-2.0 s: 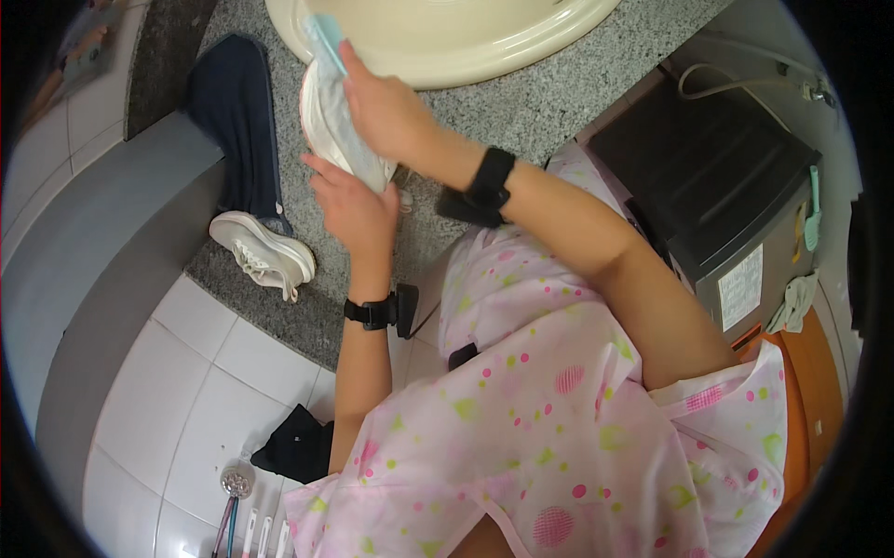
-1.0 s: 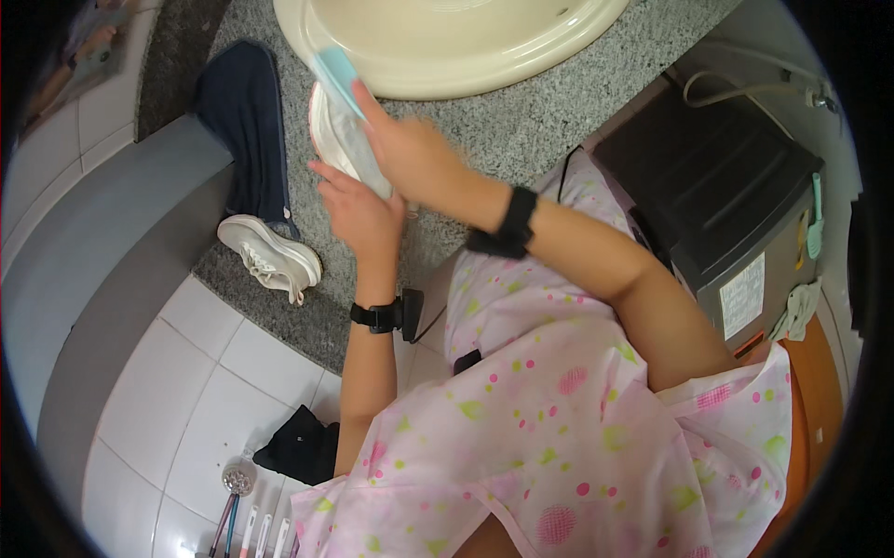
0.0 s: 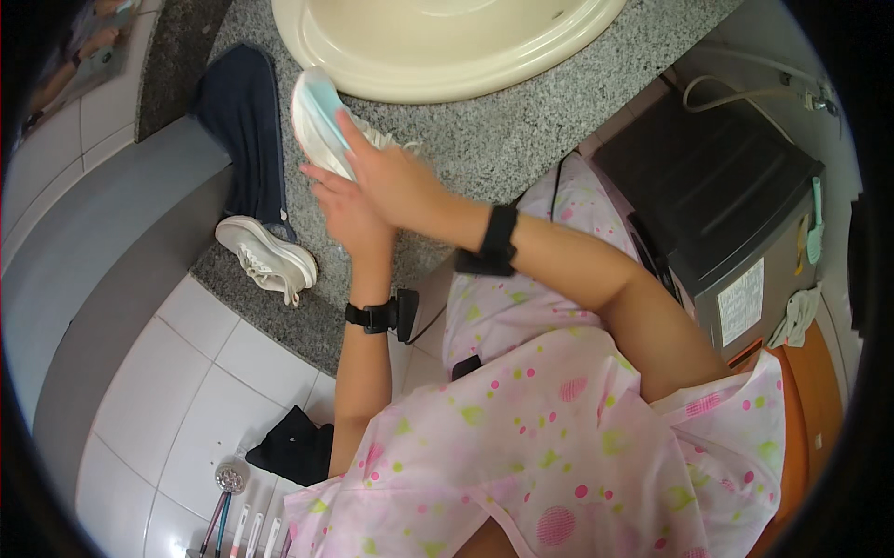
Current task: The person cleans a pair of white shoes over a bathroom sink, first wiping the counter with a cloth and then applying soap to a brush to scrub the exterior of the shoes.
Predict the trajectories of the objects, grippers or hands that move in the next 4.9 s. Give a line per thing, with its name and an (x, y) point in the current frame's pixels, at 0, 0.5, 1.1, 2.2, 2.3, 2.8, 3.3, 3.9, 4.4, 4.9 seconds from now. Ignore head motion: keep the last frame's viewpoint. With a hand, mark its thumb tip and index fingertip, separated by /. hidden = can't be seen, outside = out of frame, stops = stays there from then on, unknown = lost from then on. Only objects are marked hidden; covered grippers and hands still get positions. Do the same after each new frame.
light blue scrub brush: (327, 106) (318, 114) (321, 126) (315, 87) (322, 119) (318, 108) (312, 73) (304, 69) (310, 87) (323, 123)
left hand: (361, 179)/(304, 168) (367, 180)/(302, 170) (364, 185)/(300, 168) (383, 183)/(303, 168) (368, 183)/(300, 173) (366, 176)/(303, 169) (378, 178)/(303, 166) (388, 176)/(305, 166) (388, 174)/(304, 165) (375, 177)/(302, 170)
right hand: (351, 156)/(346, 107) (345, 182)/(346, 123) (337, 153)/(332, 95) (336, 135)/(332, 86) (335, 151)/(329, 100) (341, 156)/(336, 107) (335, 132)/(333, 80) (327, 131)/(325, 79) (331, 128)/(324, 80) (341, 161)/(336, 116)

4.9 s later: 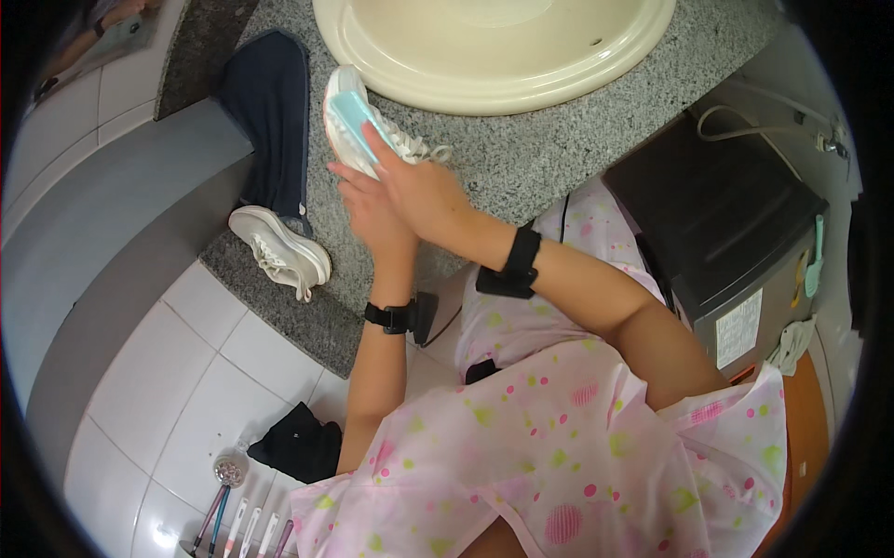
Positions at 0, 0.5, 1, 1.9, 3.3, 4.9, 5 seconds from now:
white sneaker: (355, 137) (350, 130) (354, 127) (348, 131) (363, 139) (381, 134) (384, 132)
light blue scrub brush: (358, 120) (346, 76) (339, 93) (344, 89) (351, 103) (341, 178) (351, 179)
left hand: (401, 178)/(329, 165) (399, 177)/(331, 162) (394, 173)/(334, 156) (407, 186)/(330, 163) (414, 183)/(327, 164) (420, 192)/(370, 189) (419, 191)/(368, 188)
right hand: (372, 161)/(372, 114) (365, 131)/(362, 79) (364, 142)/(357, 91) (365, 139)/(364, 88) (401, 152)/(367, 108) (404, 202)/(359, 182) (407, 204)/(360, 182)

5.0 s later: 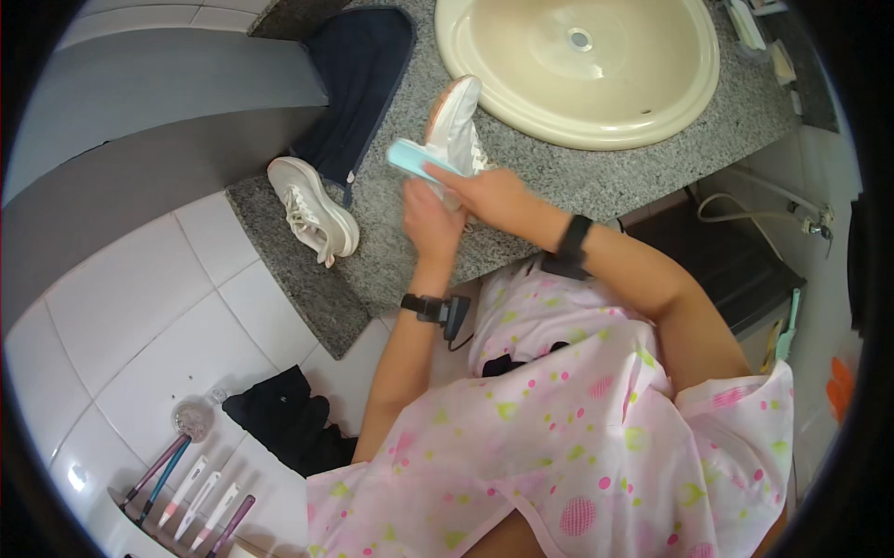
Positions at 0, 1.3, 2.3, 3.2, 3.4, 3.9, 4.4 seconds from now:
white sneaker: (454, 135) (453, 137) (456, 157) (454, 155) (459, 142) (455, 155) (459, 144)
light blue scrub brush: (422, 162) (413, 143) (467, 79) (453, 110) (444, 168) (467, 98) (443, 161)
right hand: (462, 200)/(431, 166) (449, 175)/(419, 146) (494, 133)/(477, 93) (481, 168)/(460, 135) (474, 199)/(451, 171) (488, 147)/(482, 102) (477, 194)/(457, 162)

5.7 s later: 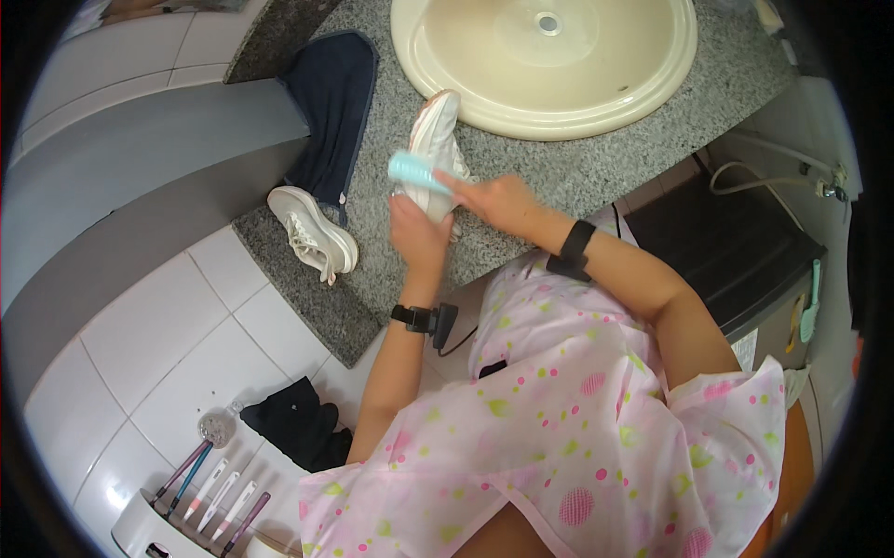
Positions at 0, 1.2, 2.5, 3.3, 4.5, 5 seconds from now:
white sneaker: (434, 151) (415, 173) (439, 185) (448, 174) (448, 160) (441, 173)
light blue scrub brush: (423, 174) (594, 129) (453, 132) (463, 168) (440, 198) (426, 124)
left hand: (448, 214)/(409, 198) (441, 233)/(425, 225) (451, 227)/(420, 219) (455, 229)/(417, 196) stops
right hand: (464, 199)/(438, 171) (611, 172)/(589, 150) (492, 159)/(467, 127) (515, 198)/(477, 172) (494, 223)/(444, 201) (491, 169)/(440, 138)

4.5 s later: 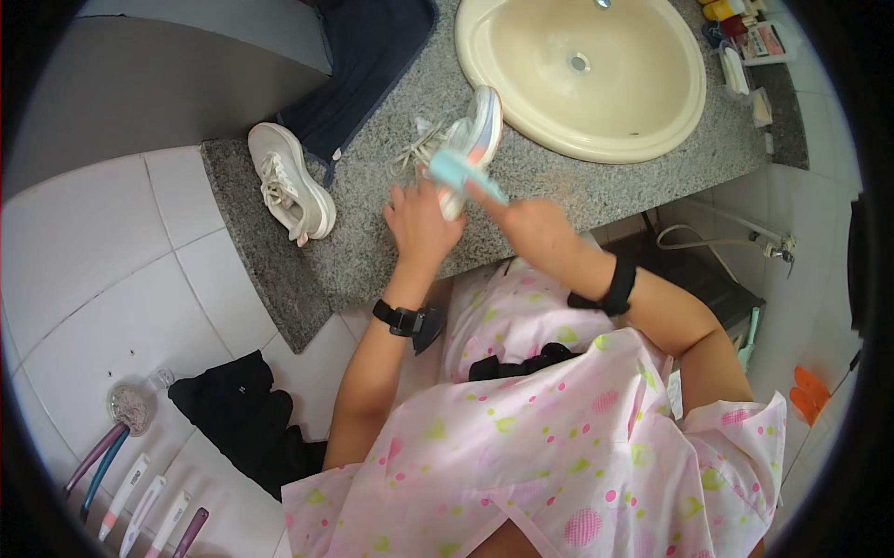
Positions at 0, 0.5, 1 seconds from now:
light blue scrub brush: (464, 176) (481, 98) (484, 148)
right hand: (509, 213)/(470, 178) (523, 162)/(493, 116) (528, 191)/(501, 160)

